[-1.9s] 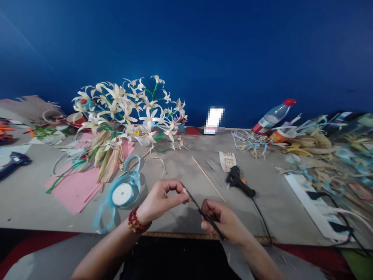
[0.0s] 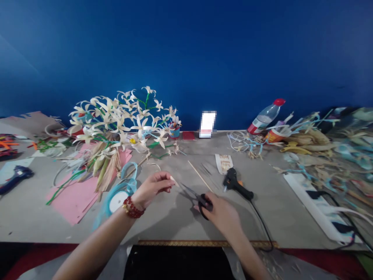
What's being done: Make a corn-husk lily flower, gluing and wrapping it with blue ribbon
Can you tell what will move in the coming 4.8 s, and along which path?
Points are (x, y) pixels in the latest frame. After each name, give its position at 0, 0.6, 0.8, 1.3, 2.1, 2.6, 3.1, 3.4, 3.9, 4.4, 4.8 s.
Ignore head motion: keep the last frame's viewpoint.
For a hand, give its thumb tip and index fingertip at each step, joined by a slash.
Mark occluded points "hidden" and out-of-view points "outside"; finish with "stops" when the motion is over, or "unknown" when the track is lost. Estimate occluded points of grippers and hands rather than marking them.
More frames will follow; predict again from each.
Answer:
black-handled scissors: (198, 199) (194, 202) (184, 202) stops
small corn-husk petal: (174, 181) (178, 196) (180, 197) (181, 199) (183, 199) (187, 196) (191, 193) (187, 195) (185, 198) stops
left hand: (176, 182)/(173, 183) (179, 196)/(174, 198) (181, 197)/(178, 200) (179, 201)/(179, 204) (178, 199)/(181, 201) (173, 196)/(175, 199) (175, 196)/(177, 199) (183, 197)/(185, 201) (181, 201)/(184, 208) (180, 201)/(183, 208) (176, 201)/(179, 208)
right hand: (198, 206)/(205, 203) (201, 211)/(200, 206) (189, 203)/(183, 199) (184, 199)/(183, 203) (188, 199)/(187, 203) (193, 199)/(192, 202) (197, 196)/(197, 199) (192, 198)/(191, 194) (191, 197)/(188, 201) (187, 200)/(184, 201) (195, 199)/(190, 196)

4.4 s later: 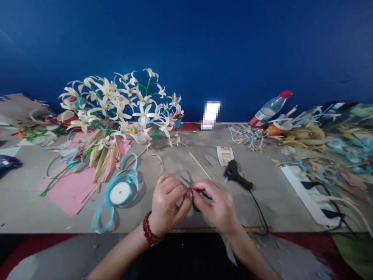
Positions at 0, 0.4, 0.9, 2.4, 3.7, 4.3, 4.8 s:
small corn-husk petal: (191, 188) (191, 188) (186, 189) (191, 187) (195, 189) (192, 187) (173, 158)
left hand: (187, 193)/(190, 199) (183, 192)/(186, 200) (180, 193)/(183, 199) (187, 189)/(186, 193) (175, 190)/(180, 187) (173, 187)/(177, 189) (161, 196)/(164, 198)
right hand: (195, 191)/(191, 192) (202, 190)/(197, 187) (209, 183)/(207, 186) (198, 180)/(192, 185) (198, 192)/(196, 194) (199, 191)/(197, 193) (177, 154)/(176, 156)

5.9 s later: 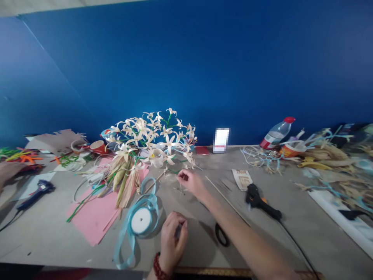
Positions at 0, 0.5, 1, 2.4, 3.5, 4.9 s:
black-handled scissors: (220, 228) (220, 228) hidden (228, 238) (230, 231) (224, 217)
curved corn-husk strip: (180, 181) (185, 204) (207, 212) (213, 197) (221, 197) (206, 203)
left hand: (184, 224)/(188, 227) (185, 209)/(189, 211) (202, 221)/(201, 224) (210, 208)/(208, 212) (217, 206)/(214, 212) (206, 208)/(205, 212)
right hand: (178, 178)/(179, 180) (199, 210)/(197, 214) (211, 216)/(203, 212) (230, 250)/(230, 252) (226, 235)/(235, 245) (220, 222)/(220, 224)

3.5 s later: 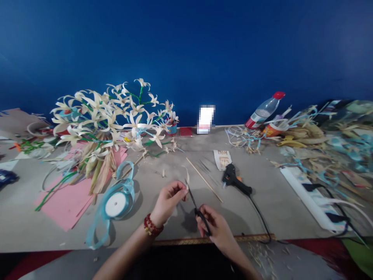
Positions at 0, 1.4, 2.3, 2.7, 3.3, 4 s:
black-handled scissors: (197, 212) (182, 205) (176, 226) (182, 217) (178, 222) (182, 222)
curved corn-husk strip: (188, 183) (171, 190) (171, 191) (173, 191) (177, 201) (177, 203)
left hand: (188, 188)/(186, 194) (176, 192)/(175, 195) (176, 194)/(173, 199) (177, 194)/(173, 200) (180, 201)/(177, 212) (179, 202)/(176, 214)
right hand: (194, 214)/(203, 221) (187, 205)/(190, 205) (187, 226)/(194, 225) (189, 216)/(198, 221) (188, 223)/(193, 222) (184, 225)/(198, 223)

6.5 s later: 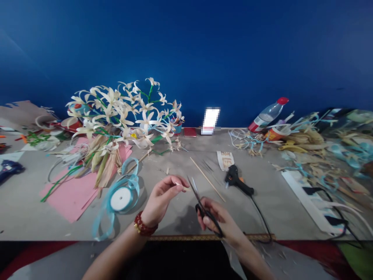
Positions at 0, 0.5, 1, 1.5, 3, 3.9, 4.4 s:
black-handled scissors: (200, 205) (199, 209) (199, 210) (205, 207) (196, 197) stops
curved corn-husk strip: (181, 186) (183, 188) (183, 189) (183, 188) (186, 200) (191, 204) (188, 187)
thin wooden stick: (207, 179) (207, 179) (207, 179) (207, 179) (207, 179) (205, 178) (199, 175)
left hand: (181, 186)/(181, 187) (183, 188)/(183, 189) (183, 188)/(182, 190) (184, 188)/(183, 190) (181, 194)/(182, 199) (186, 205)/(185, 207) (185, 191)/(185, 195)
right hand: (203, 217)/(202, 213) (200, 219)/(203, 216) (197, 225)/(205, 217) (199, 214)/(211, 216) (196, 205)/(192, 199) (208, 183)/(209, 181) (206, 186)/(204, 188)

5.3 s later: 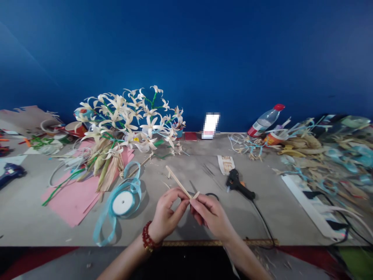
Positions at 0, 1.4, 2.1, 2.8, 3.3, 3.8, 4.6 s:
curved corn-husk strip: (195, 197) (184, 190) (191, 201) (191, 196) (189, 198) (189, 195) (193, 195)
thin wooden stick: (184, 189) (230, 199) (199, 183) stops
left hand: (187, 201)/(190, 206) (177, 192)/(179, 195) (189, 203)/(189, 204) (187, 194)/(184, 198) (186, 197)/(185, 203) (186, 198)/(188, 201) (190, 197)/(194, 201)
right hand: (190, 199)/(193, 214) (224, 210)/(224, 239) (193, 196)/(197, 201) (204, 190)/(202, 183) (194, 198)/(190, 201) (193, 197)/(192, 202) (196, 196)/(196, 202)

